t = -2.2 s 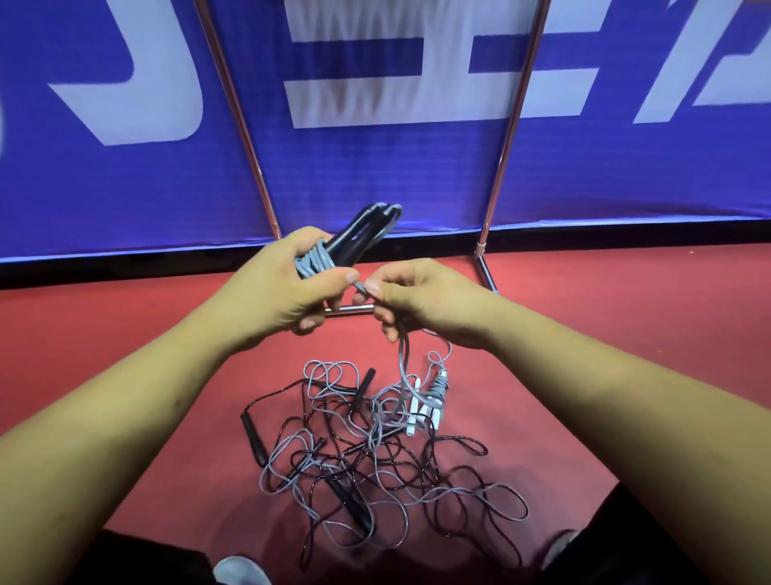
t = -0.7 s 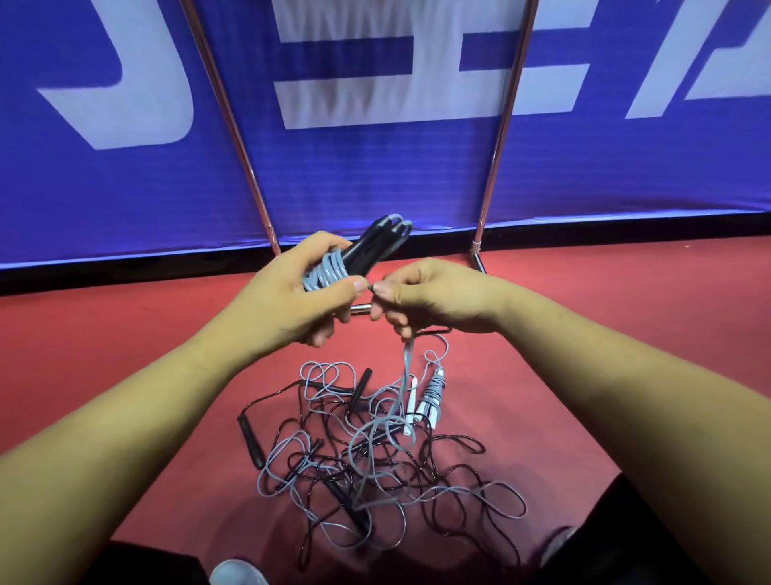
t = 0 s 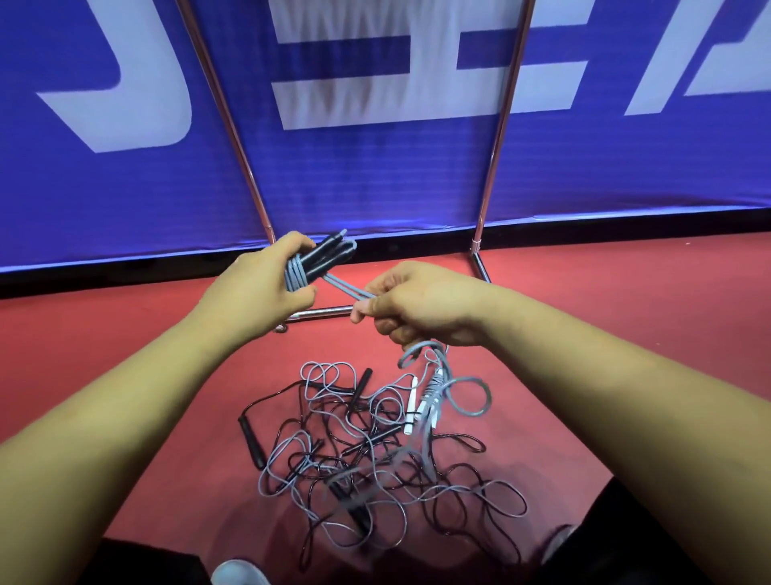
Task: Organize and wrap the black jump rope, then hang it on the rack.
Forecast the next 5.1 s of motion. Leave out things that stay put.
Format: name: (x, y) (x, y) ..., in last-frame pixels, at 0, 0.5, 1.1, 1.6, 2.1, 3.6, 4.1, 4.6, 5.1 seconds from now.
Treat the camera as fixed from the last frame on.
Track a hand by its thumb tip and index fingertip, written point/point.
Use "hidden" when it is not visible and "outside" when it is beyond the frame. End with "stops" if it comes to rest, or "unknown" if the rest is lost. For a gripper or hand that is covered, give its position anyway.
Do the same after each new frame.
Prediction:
grey jump rope with black handles: (304, 270) (361, 331) (317, 261) (233, 245) (258, 272) (235, 239) (312, 339) (400, 399) (280, 269)
left hand: (314, 290)/(314, 261) (386, 350)/(369, 342) (347, 264)/(340, 252) (265, 247)/(235, 239) (270, 290)/(271, 268) (251, 256)/(236, 238) (312, 350)/(308, 334) (412, 425)/(382, 412) (318, 267)/(307, 267)
right hand: (360, 309)/(356, 324) (373, 301)/(386, 302) (363, 288)/(377, 291) (355, 291)/(354, 313) (335, 286)/(339, 311) (356, 313)/(354, 330) (340, 299)/(354, 325) (422, 286)/(435, 302) (378, 306)/(375, 328)

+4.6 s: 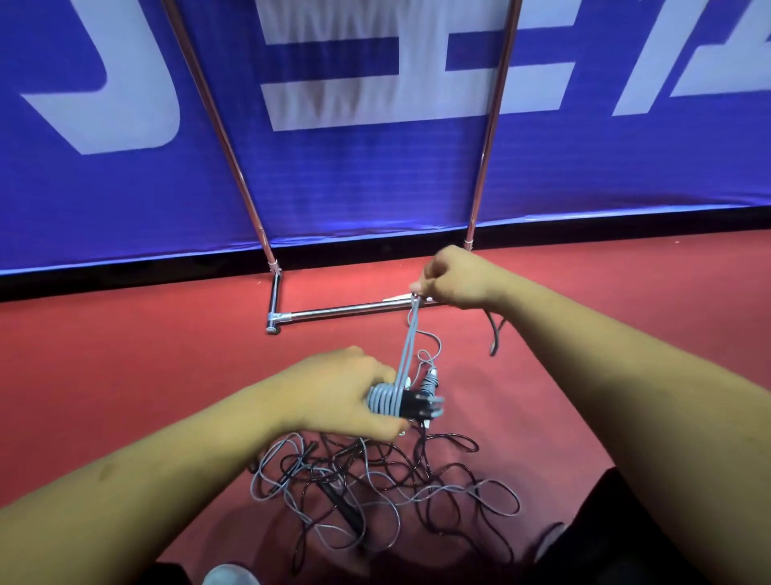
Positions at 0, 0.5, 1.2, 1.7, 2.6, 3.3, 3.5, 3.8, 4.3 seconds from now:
grey jump rope with black handles: (388, 399) (267, 270) (355, 359) (320, 294) (337, 345) (281, 284) (295, 283) (329, 330) (338, 305)
left hand: (400, 425)/(370, 412) (305, 268)/(294, 268) (370, 380)/(341, 361) (357, 295)/(366, 254) (374, 377)/(352, 353) (324, 251)/(313, 248) (336, 285)/(328, 270) (363, 351)/(349, 330) (368, 328)/(362, 307)
right hand: (410, 286)/(424, 302) (366, 306)/(364, 328) (358, 289)/(371, 304) (368, 292)/(376, 313) (341, 309)/(354, 303) (354, 276)/(360, 303) (352, 301)/(380, 312) (356, 316)/(360, 322) (350, 269)/(380, 273)

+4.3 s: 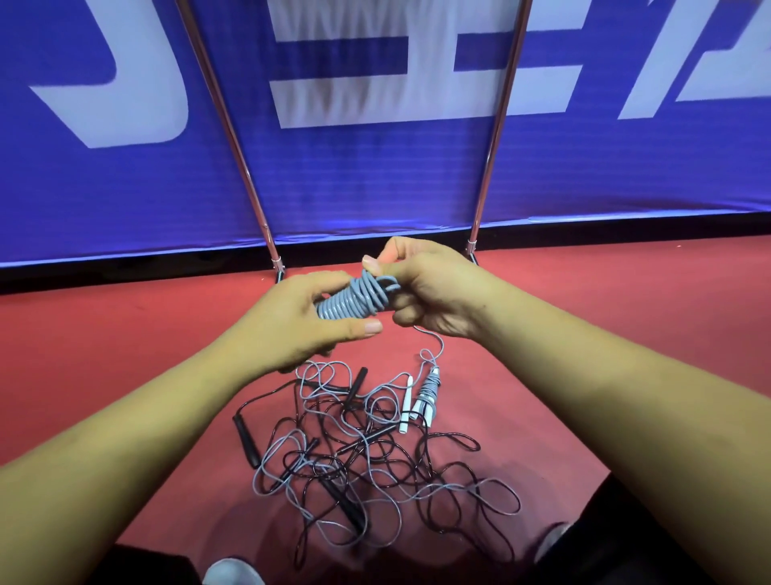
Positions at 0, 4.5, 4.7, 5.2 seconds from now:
grey jump rope with black handles: (349, 302) (313, 309) (325, 284) (317, 166)
left hand: (379, 325)/(373, 303) (361, 264)/(370, 261) (351, 242)/(360, 221) (349, 91)/(358, 122)
right hand: (361, 266)/(391, 270) (346, 235)/(348, 243) (345, 208)/(348, 222) (357, 19)/(355, 31)

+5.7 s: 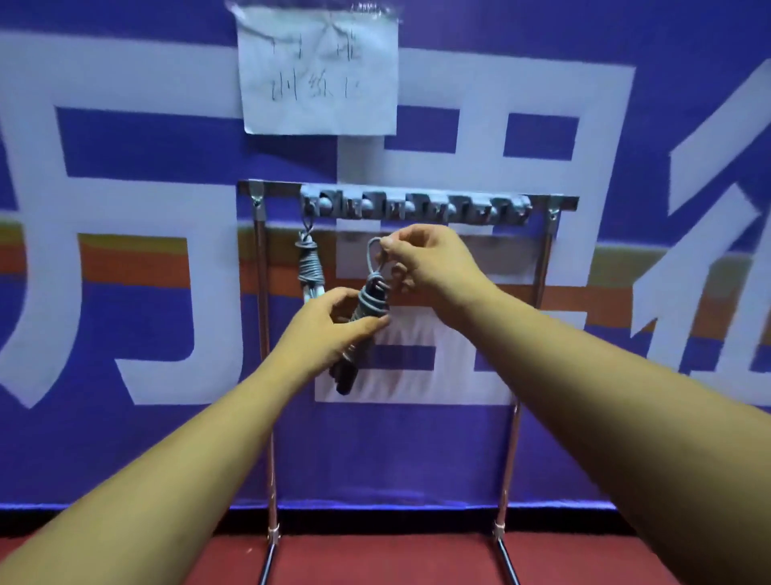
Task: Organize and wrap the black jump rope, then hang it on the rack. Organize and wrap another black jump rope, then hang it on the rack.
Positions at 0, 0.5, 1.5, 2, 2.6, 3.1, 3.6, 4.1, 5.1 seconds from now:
grey jump rope with black handles: (363, 328) (344, 254) (354, 253) hidden hidden hidden hidden hidden hidden
left hand: (388, 321)/(376, 307) (358, 227)/(354, 234) (330, 389)/(332, 394) outside outside outside outside outside outside
right hand: (384, 242)/(381, 254) (358, 186)/(359, 191) (392, 373)/(400, 377) outside outside outside outside outside outside

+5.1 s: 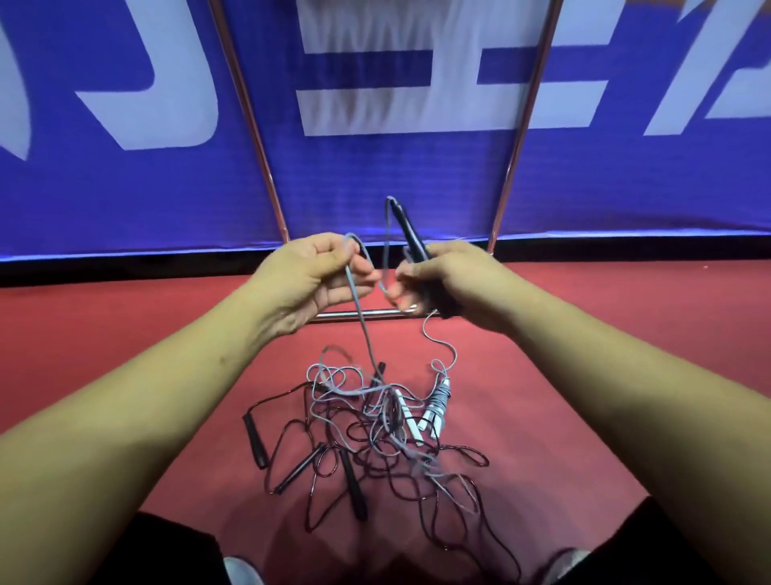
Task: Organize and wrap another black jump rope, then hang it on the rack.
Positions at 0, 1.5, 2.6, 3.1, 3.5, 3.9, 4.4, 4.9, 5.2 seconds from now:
grey jump rope with black handles: (392, 277) (467, 219) (425, 288) (453, 242) (423, 281) (395, 305) (509, 190) (394, 309) (376, 328)
left hand: (356, 244)/(360, 257) (402, 383)/(406, 343) (377, 273)/(372, 316) (338, 252)/(345, 272) (364, 299)/(359, 318) (375, 307)/(374, 329) (335, 367)/(332, 381) (364, 285)/(356, 308) (368, 301)/(360, 324)
right hand: (401, 274)/(398, 277) (454, 165)/(457, 168) (400, 255)/(423, 260) (480, 207)/(481, 213) (430, 234)/(429, 246) (371, 286)/(381, 277) (488, 143)/(515, 144) (386, 256)/(395, 262) (359, 303)/(376, 295)

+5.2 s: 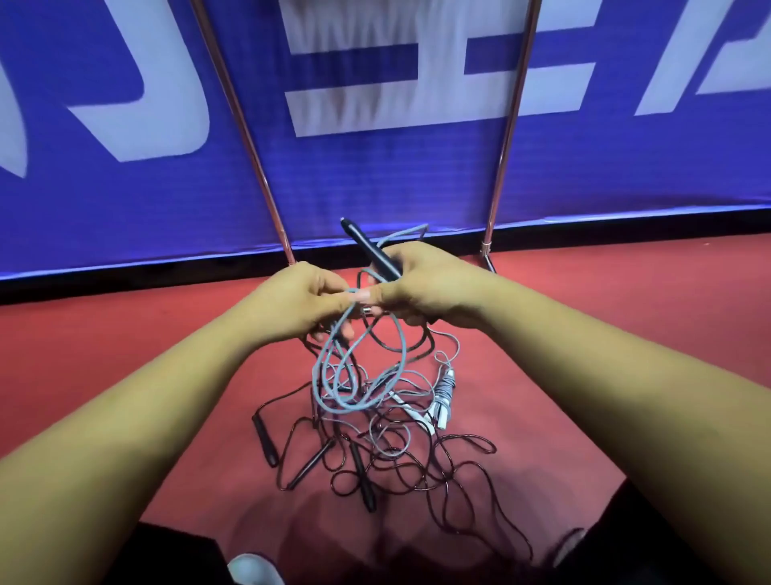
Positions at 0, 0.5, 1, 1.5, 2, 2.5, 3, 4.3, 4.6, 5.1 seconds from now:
grey jump rope with black handles: (371, 318) (443, 159) (387, 288) (373, 299) (444, 204) (365, 271) (395, 244) (388, 290) (376, 317) (378, 302)
left hand: (366, 294)/(359, 317) (343, 355)/(340, 371) (364, 271)/(335, 286) (362, 303)/(349, 289) (318, 341)/(313, 357) (295, 194)/(308, 212) (382, 303)/(387, 313) (379, 326)/(380, 329) (326, 246)/(338, 272) (348, 251)/(364, 269)
right hand: (356, 296)/(373, 288) (458, 122)/(468, 120) (379, 238)/(387, 248) (340, 278)/(343, 273) (455, 141)/(471, 144) (342, 268)/(347, 270) (372, 198)/(382, 196) (373, 217)/(376, 225) (414, 271)/(441, 282) (397, 217)/(395, 234)

